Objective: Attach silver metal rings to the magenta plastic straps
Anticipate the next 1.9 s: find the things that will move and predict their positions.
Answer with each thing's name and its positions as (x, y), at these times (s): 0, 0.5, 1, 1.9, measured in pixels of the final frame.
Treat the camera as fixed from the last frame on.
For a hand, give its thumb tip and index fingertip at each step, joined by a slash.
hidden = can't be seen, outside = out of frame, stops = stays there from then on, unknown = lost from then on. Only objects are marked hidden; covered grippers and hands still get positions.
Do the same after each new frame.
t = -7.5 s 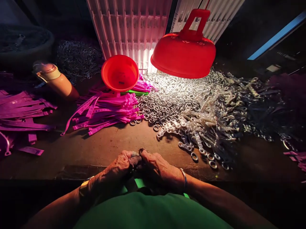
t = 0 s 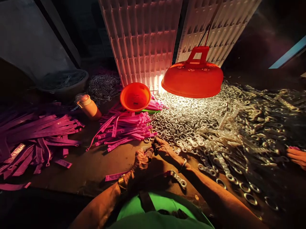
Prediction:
magenta plastic strap: (128, 172) (131, 176) (125, 192) (128, 182)
silver metal ring clasp: (154, 146) (155, 157) (162, 162) (174, 172)
right hand: (154, 148)/(154, 147) (158, 166)/(156, 161) unknown

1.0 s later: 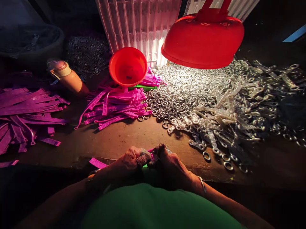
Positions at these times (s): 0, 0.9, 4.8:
magenta plastic strap: (117, 167) (121, 157) (133, 151)
silver metal ring clasp: (155, 139) (166, 147) (163, 148)
left hand: (154, 158)/(147, 166) (157, 151)/(152, 157) unknown

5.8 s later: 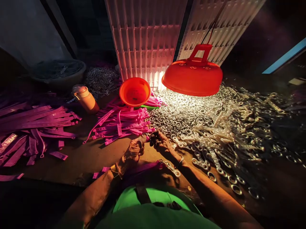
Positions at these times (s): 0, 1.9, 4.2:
magenta plastic strap: (125, 162) (128, 169) (128, 170)
silver metal ring clasp: (152, 137) (153, 149) (159, 153)
left hand: (147, 140)/(143, 142) (150, 149)/(145, 154) unknown
right hand: (151, 139)/(151, 138) (150, 155)/(149, 152) (184, 147)/(179, 140)

